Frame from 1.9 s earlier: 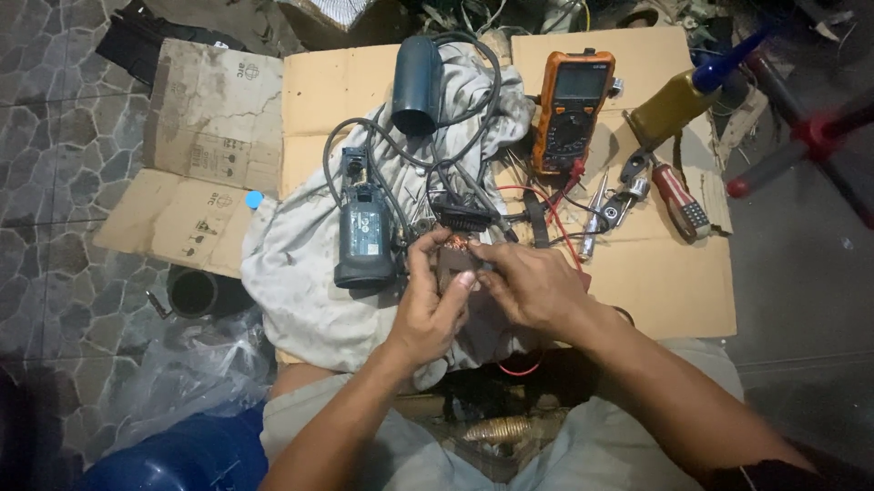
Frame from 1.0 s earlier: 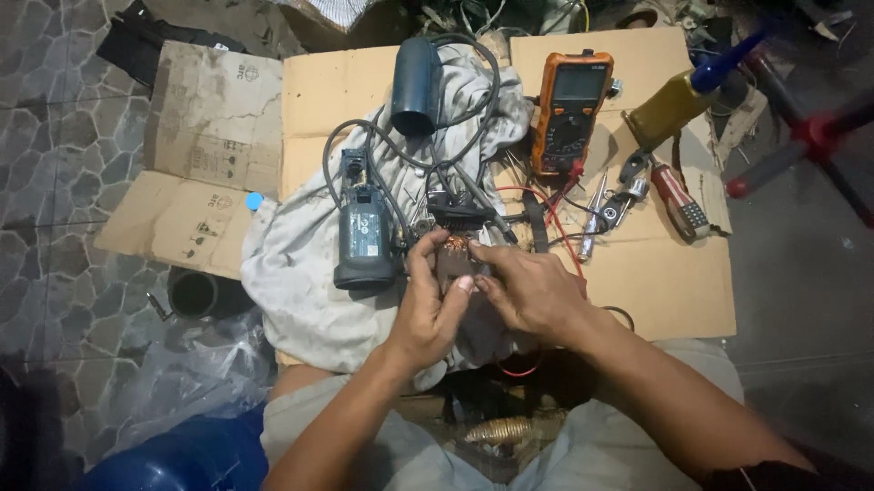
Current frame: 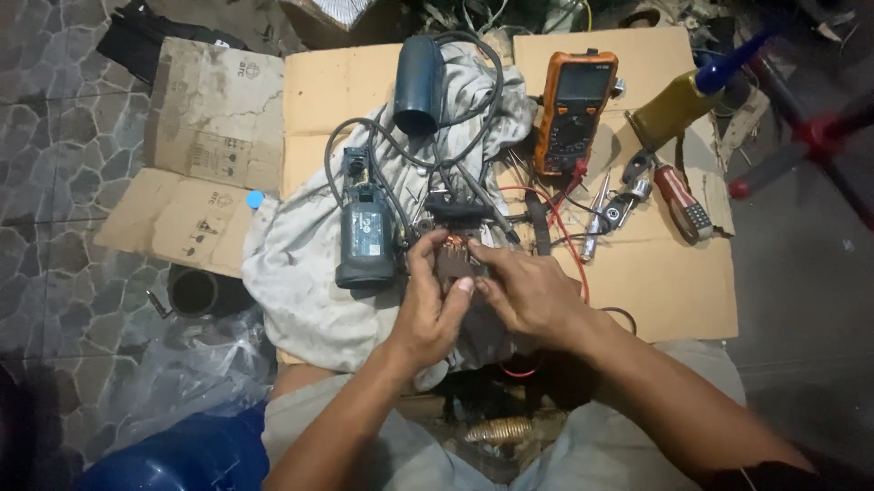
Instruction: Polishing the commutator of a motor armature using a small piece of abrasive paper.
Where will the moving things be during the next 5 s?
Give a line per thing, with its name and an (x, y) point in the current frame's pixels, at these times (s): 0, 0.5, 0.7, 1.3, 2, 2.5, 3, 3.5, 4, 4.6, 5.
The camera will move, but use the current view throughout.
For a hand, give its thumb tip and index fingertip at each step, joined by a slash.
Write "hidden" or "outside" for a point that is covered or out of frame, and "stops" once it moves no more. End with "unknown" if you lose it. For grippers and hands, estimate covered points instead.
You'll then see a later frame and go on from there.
small piece of brown abrasive paper: (456, 270) (459, 261) (457, 260) (458, 277) (460, 261) (474, 253) (476, 249) (466, 268) (462, 278) (461, 276) (460, 268)
left hand: (473, 285)/(449, 236) (468, 280)/(450, 236) (468, 280)/(449, 239) (465, 287)/(447, 234) (463, 278)/(448, 242) (469, 283)/(451, 236) (426, 246)/(437, 237) (446, 271)/(460, 232) (470, 297)/(451, 228) (474, 294)/(452, 230) (467, 284)/(450, 232)
right hand: (482, 281)/(474, 252) (482, 275)/(475, 253) (482, 273)/(477, 253) (485, 291)/(471, 252) (487, 275)/(475, 252) (500, 269)/(484, 235) (499, 266)/(495, 244) (494, 284)/(485, 262) (489, 289)/(475, 232) (488, 288)/(474, 237) (486, 284)/(479, 239)

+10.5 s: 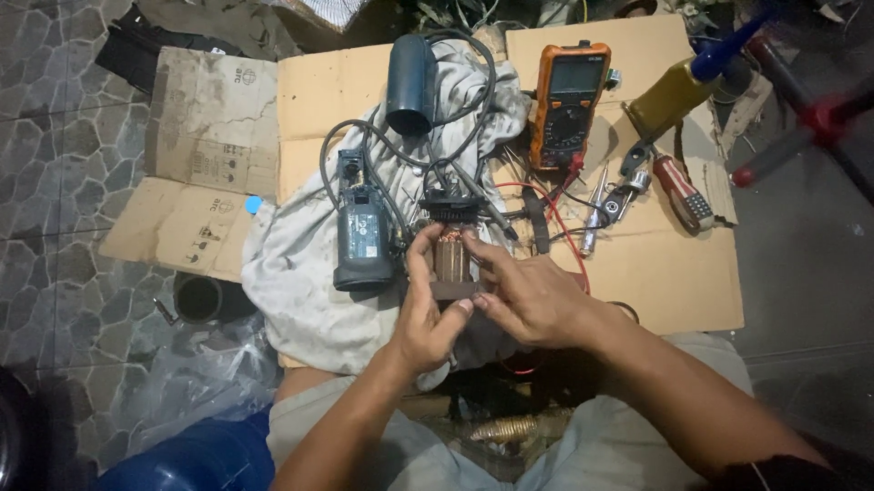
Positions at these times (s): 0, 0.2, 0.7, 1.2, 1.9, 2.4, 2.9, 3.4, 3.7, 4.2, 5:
small piece of brown abrasive paper: (455, 291) (456, 288) (454, 287) (453, 291) (459, 278) (460, 274) (458, 264) (457, 276) (458, 269) (458, 271) (477, 250)
left hand: (472, 307)/(439, 228) (472, 309)/(444, 235) (471, 303)/(443, 230) (471, 305)/(444, 231) (472, 298)/(447, 238) (468, 290)/(449, 246) (464, 286)/(449, 250) (471, 292)/(445, 237) (466, 288)/(444, 244) (470, 289)/(449, 244) (435, 250)/(452, 245)
right hand: (483, 299)/(468, 247) (482, 294)/(469, 248) (485, 295)/(467, 249) (480, 298)/(469, 254) (484, 287)/(476, 254) (485, 282)/(474, 258) (484, 280)/(477, 262) (486, 285)/(471, 249) (482, 282)/(472, 254) (482, 284)/(470, 253) (500, 267)/(495, 237)

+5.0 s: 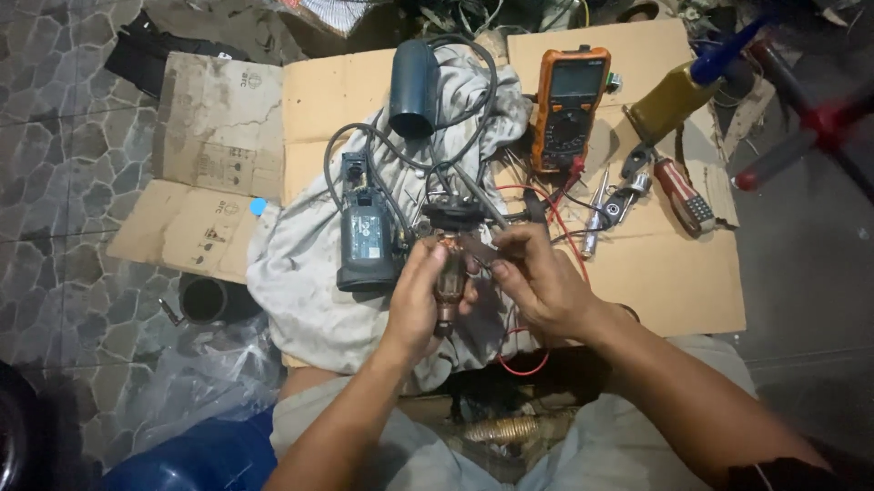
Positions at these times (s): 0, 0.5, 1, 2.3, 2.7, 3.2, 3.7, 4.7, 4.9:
small piece of brown abrasive paper: (479, 251) (471, 252) (461, 283) (461, 275) stops
left hand: (438, 251)/(455, 246) (455, 281)/(449, 236) (474, 299)/(453, 239) (470, 293)/(453, 246) (471, 285)/(457, 246) stops
right hand: (502, 267)/(497, 238) (497, 276)/(492, 253) (487, 291)/(474, 244) (486, 284)/(478, 259) (487, 284)/(476, 257) (487, 284)/(481, 260) (486, 287)/(475, 262) (485, 287)/(483, 264) (485, 283)/(484, 263)

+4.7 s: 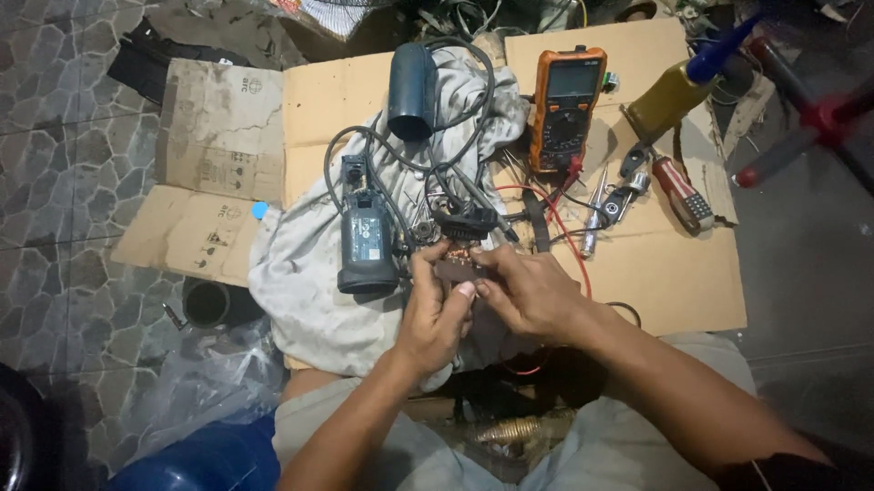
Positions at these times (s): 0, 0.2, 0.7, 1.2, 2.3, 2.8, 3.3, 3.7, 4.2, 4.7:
motor armature with copper windings: (459, 263) (458, 262) (457, 262) (455, 257) (451, 260) (454, 258) (451, 255) stops
small piece of brown abrasive paper: (457, 273) (457, 269) (455, 265) (482, 244) (461, 246) (456, 261) (453, 264) (459, 248) (450, 252) (448, 257)
left hand: (465, 288)/(454, 251) (464, 286)/(456, 251) (462, 279)/(459, 253) (462, 276)/(447, 243) (462, 276)/(446, 242) (462, 273)/(447, 236) (457, 274)/(444, 237) (454, 273)/(444, 239) (454, 270)/(435, 232) (455, 271)/(440, 233)
right hand: (483, 287)/(481, 265) (483, 284)/(482, 263) (480, 279)/(478, 266) (496, 273)/(493, 239) (484, 262)/(479, 249) (477, 275)/(472, 258) (478, 282)/(468, 267) (487, 261)/(478, 245) (483, 273)/(462, 238) (480, 278)/(469, 260)

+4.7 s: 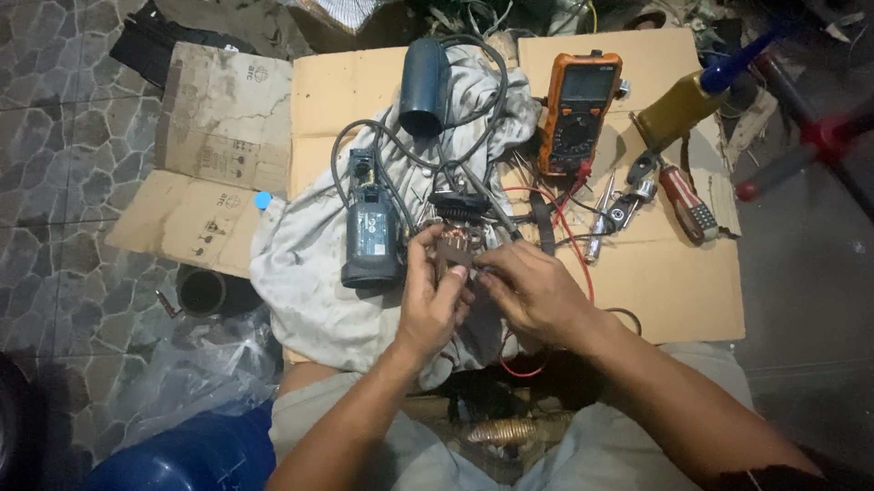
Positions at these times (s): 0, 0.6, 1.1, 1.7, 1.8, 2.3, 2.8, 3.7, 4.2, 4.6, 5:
left hand: (461, 270)/(447, 231) (461, 268)/(452, 232) (457, 265)/(448, 230) (461, 266)/(454, 235) (461, 264)/(457, 238) (462, 265)/(458, 238) (459, 266)/(451, 233) (463, 267)/(459, 240) (450, 261)/(459, 233) (469, 272)/(460, 229) (471, 269)/(469, 238)
right hand: (486, 277)/(476, 259) (485, 279)/(475, 264) (478, 282)/(477, 275) (480, 281)/(485, 277) (481, 277)/(488, 276) (480, 278)/(485, 274) (478, 281)/(483, 279) (485, 275)/(489, 263) (495, 276)/(484, 254) (488, 284)/(478, 272) (491, 280)/(487, 270)

